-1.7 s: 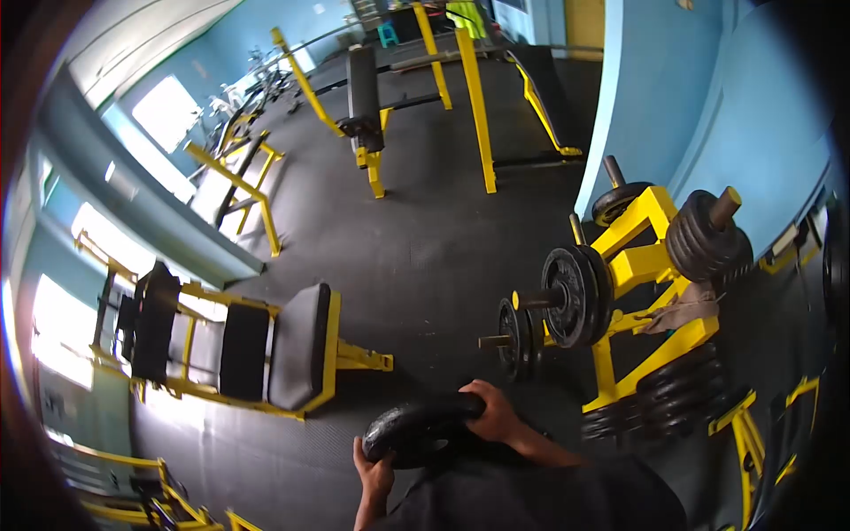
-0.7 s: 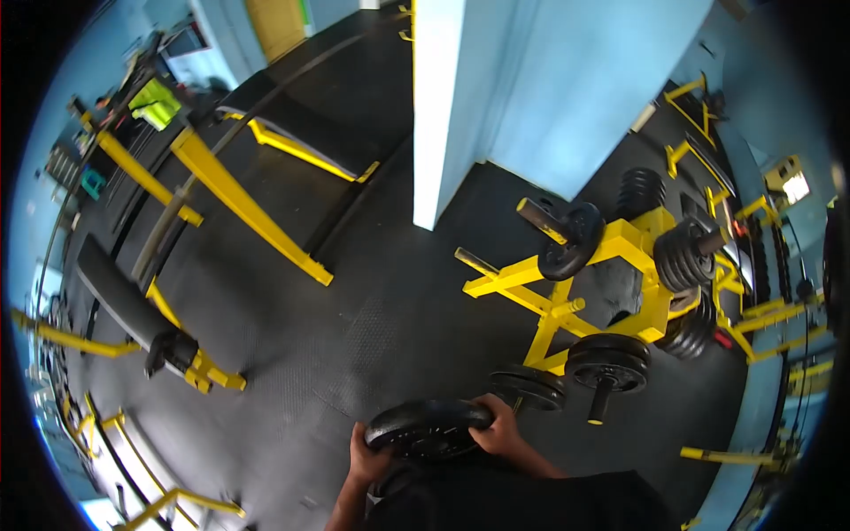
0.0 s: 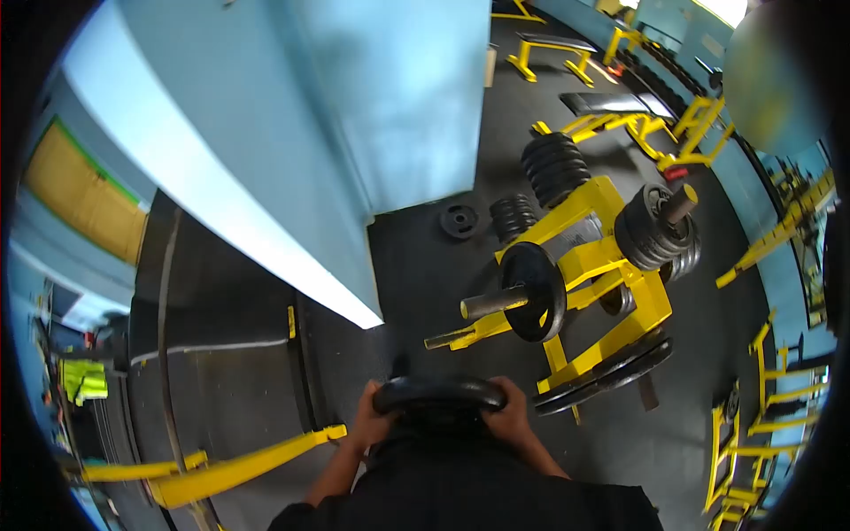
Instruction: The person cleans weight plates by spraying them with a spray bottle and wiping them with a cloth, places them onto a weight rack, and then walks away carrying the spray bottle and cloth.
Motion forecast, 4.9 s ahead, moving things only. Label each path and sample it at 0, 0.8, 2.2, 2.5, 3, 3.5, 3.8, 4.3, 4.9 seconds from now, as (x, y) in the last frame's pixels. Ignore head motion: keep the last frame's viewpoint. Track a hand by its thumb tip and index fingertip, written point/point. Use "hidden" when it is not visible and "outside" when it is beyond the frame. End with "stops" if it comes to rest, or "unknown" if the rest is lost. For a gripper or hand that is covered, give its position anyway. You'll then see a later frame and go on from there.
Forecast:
black weight plate: (440, 400) (467, 303) (527, 288) (517, 301) stops
left hand: (402, 409)/(388, 395) (439, 289)/(448, 272) (499, 274)/(525, 245) (475, 282)/(477, 256) (485, 410)/(486, 403) (567, 484)/(569, 476) (621, 467)/(619, 459) (679, 410)/(674, 404) (653, 382)/(645, 380)
right hand: (480, 404)/(487, 384) (482, 345)/(500, 336) (530, 331)/(569, 329) (497, 395)/(543, 408) outside outside (574, 530)/outside (636, 508)/(628, 511) (732, 382)/(729, 384)

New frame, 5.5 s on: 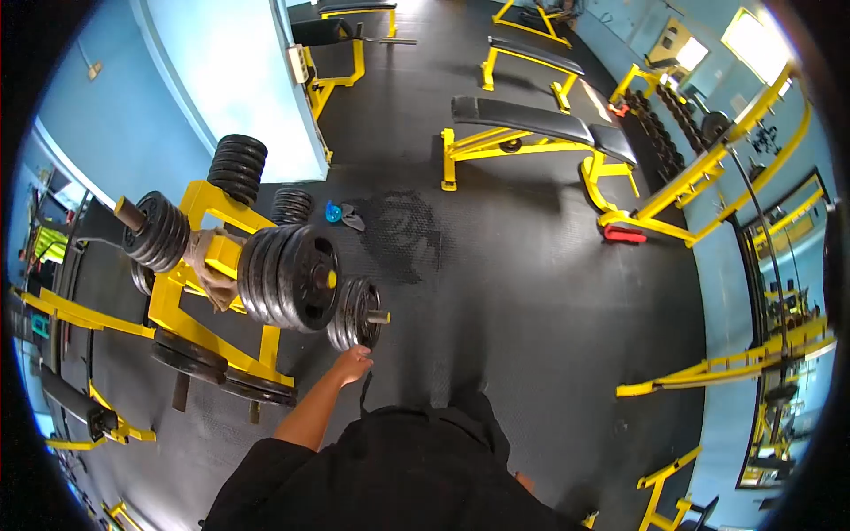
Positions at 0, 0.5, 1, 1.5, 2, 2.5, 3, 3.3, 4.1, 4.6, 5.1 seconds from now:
black weight plate: (293, 204) (293, 204) (293, 204) (293, 204) (293, 204) (293, 204) (293, 204) (293, 210) (302, 205) (309, 200) (350, 187)
left hand: (371, 364)/(365, 354) (393, 338)/(387, 341) (407, 278)/(401, 284) (351, 185)/(345, 195) (384, 144)/(383, 155) (379, 152)/(381, 162) (320, 196)/(316, 204) (295, 215)/(292, 226) (308, 213)/(304, 223) (323, 188)/(309, 191) (362, 174)/(351, 182)
right hand: (513, 463)/(510, 471) (547, 265)/(549, 271) (481, 158)/(482, 163) (420, 127)/(419, 127) (353, 100)/(356, 100) (326, 146)/(326, 146) (301, 193)/(299, 190) (295, 198)/(291, 193) (301, 192)/(294, 189) (307, 190)/(302, 187) (344, 182)/(345, 182)

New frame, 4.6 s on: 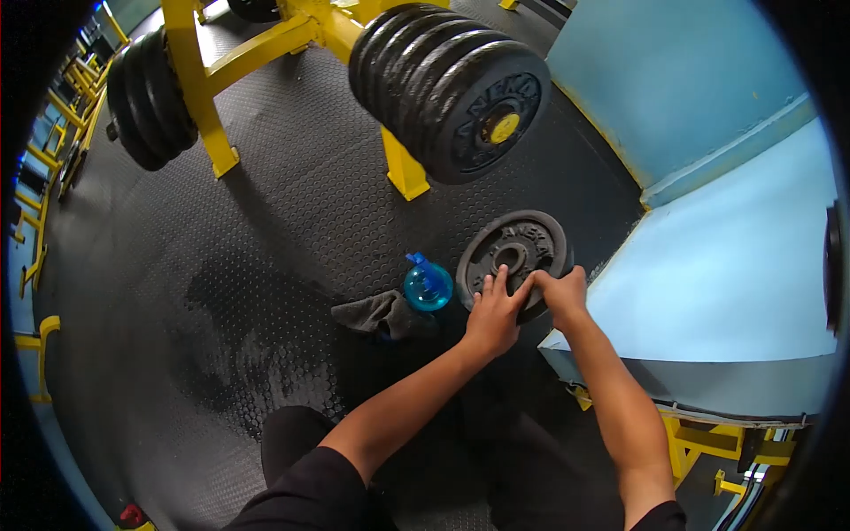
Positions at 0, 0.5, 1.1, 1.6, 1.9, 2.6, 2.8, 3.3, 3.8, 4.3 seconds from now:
black weight plate: (513, 263) (434, 384) (316, 405) (308, 383) (311, 375) stops
blue spray bottle: (428, 284) (428, 284) (428, 284) (428, 284) (428, 284) (423, 286) (398, 318) (391, 431) (389, 426) (412, 432)
left hand: (512, 323)/(530, 275) (432, 444)/(439, 400) (305, 424)/(289, 407) (270, 391)/(253, 380) (272, 379)/(256, 367) (284, 365)/(268, 325) (359, 392)/(320, 341) (283, 394)/(278, 376) (208, 365)/(193, 348) (223, 353)/(202, 334)
right hand: (538, 276)/(561, 275) (462, 381)/(466, 385) (329, 395)/(306, 369) (275, 361)/(267, 348) (275, 349)/(272, 341) (426, 300)/(428, 260) (401, 324)/(403, 282) (350, 429)/(352, 409) (351, 422)/(351, 409) (380, 429)/(376, 415)

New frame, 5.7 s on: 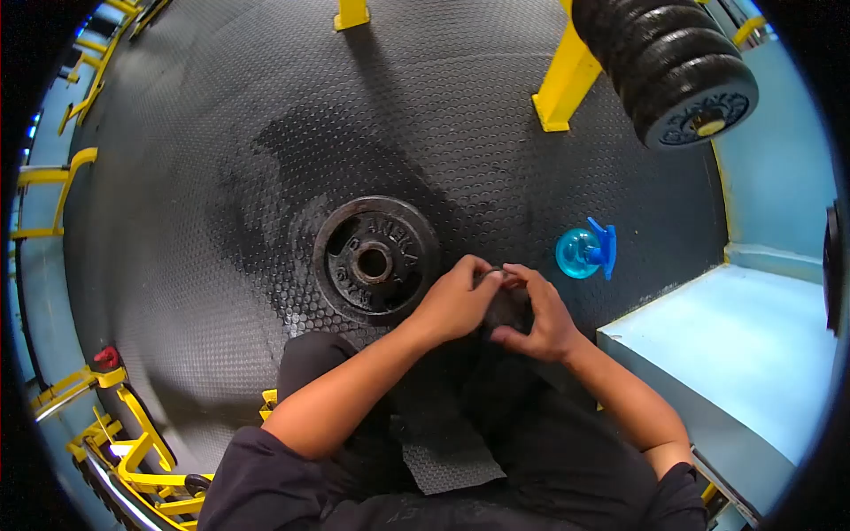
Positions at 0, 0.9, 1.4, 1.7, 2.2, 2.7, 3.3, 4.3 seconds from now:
gray and blue cloth: (506, 303) (335, 256) (373, 260) (356, 276) (381, 249) (414, 230) (372, 292) (457, 236)
left hand: (501, 278)/(488, 270) (295, 284)/(296, 274) (246, 246)/(250, 226) (239, 244)/(240, 223) (265, 240)/(266, 215) (247, 244)/(250, 224) (252, 228)/(252, 212) (419, 328)/(409, 301)
right hand: (498, 328)/(507, 273) (376, 329)/(369, 297) (352, 314)/(343, 279) (337, 321)/(327, 287) (360, 248)/(373, 208) (400, 215)/(423, 204) (355, 331)/(337, 319) (441, 225)/(463, 221)

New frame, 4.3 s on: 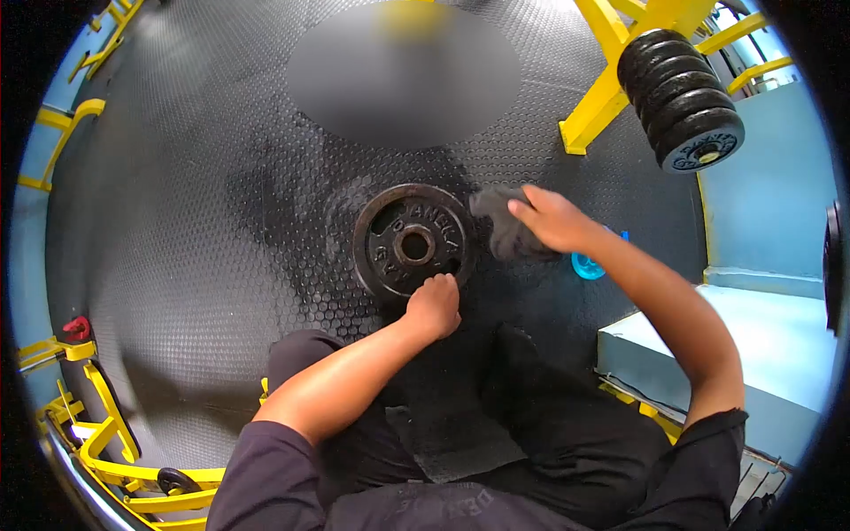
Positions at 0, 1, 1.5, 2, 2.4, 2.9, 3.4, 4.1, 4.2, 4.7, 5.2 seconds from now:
black weight plate: (414, 246) (428, 264) (379, 232) (336, 254) (356, 239) (366, 232) (361, 249) (377, 305) (398, 338) outside hidden
gray and blue cloth: (511, 223) (513, 272) (405, 163) (380, 251) (367, 196) (337, 209) (433, 217) (429, 217) (429, 217) (429, 217) hidden
left hand: (455, 312)/(447, 285) (433, 244)/(445, 271) (320, 185)/(378, 209) (273, 246)/(297, 248) (287, 211)/(317, 218) (301, 219)/(327, 212) (329, 233)/(328, 245) (346, 319)/(338, 322) (352, 346)/(348, 347) outside unknown
right hand: (510, 207)/(522, 208) (534, 308)/(534, 269) (396, 179)/(386, 165) (374, 311)/(358, 270) (368, 214)/(365, 180) (371, 281)/(346, 221) (460, 223)/(464, 216) (403, 267)/(394, 239) (425, 296)/(415, 267) outside/(500, 466) unknown

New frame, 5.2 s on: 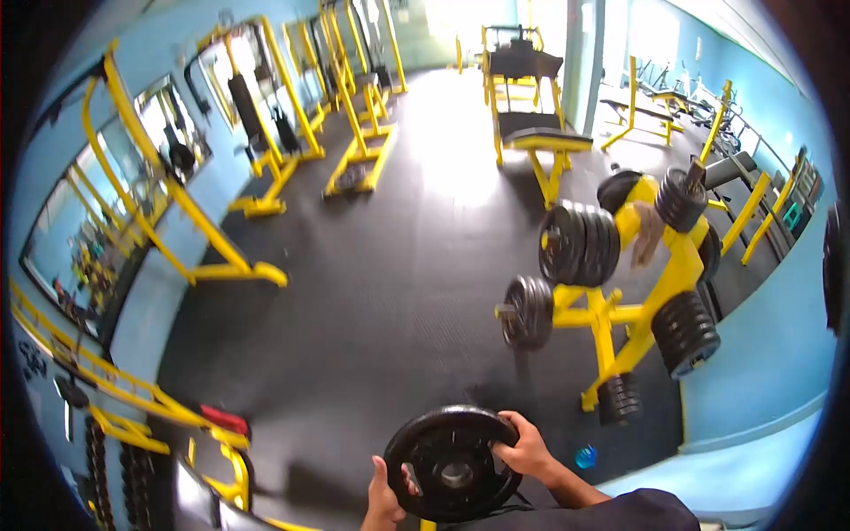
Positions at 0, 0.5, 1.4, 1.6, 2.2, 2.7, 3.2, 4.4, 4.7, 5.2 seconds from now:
black weight plate: (453, 465) (395, 253) (490, 123) (513, 113) (576, 108) (641, 128) (691, 159) (725, 248) (724, 252) (714, 253)
left hand: (374, 461)/(406, 475) (316, 282)/(356, 290) (456, 113)/(474, 124) (485, 104)/(500, 117) (579, 99)/(579, 115) (644, 118)/(641, 130) (702, 157)/(697, 166) (738, 271)/(731, 267) (734, 270)/(730, 270) (727, 266)/(718, 272)
right hand: (494, 443)/(496, 419) (432, 226)/(427, 200) (505, 117)/(519, 107) (526, 108)/(539, 102) (577, 109)/(590, 109) (644, 131)/(655, 136) (689, 159)/(696, 166) (714, 230)/(708, 230) (713, 232)/(707, 230) (705, 236)/(697, 230)

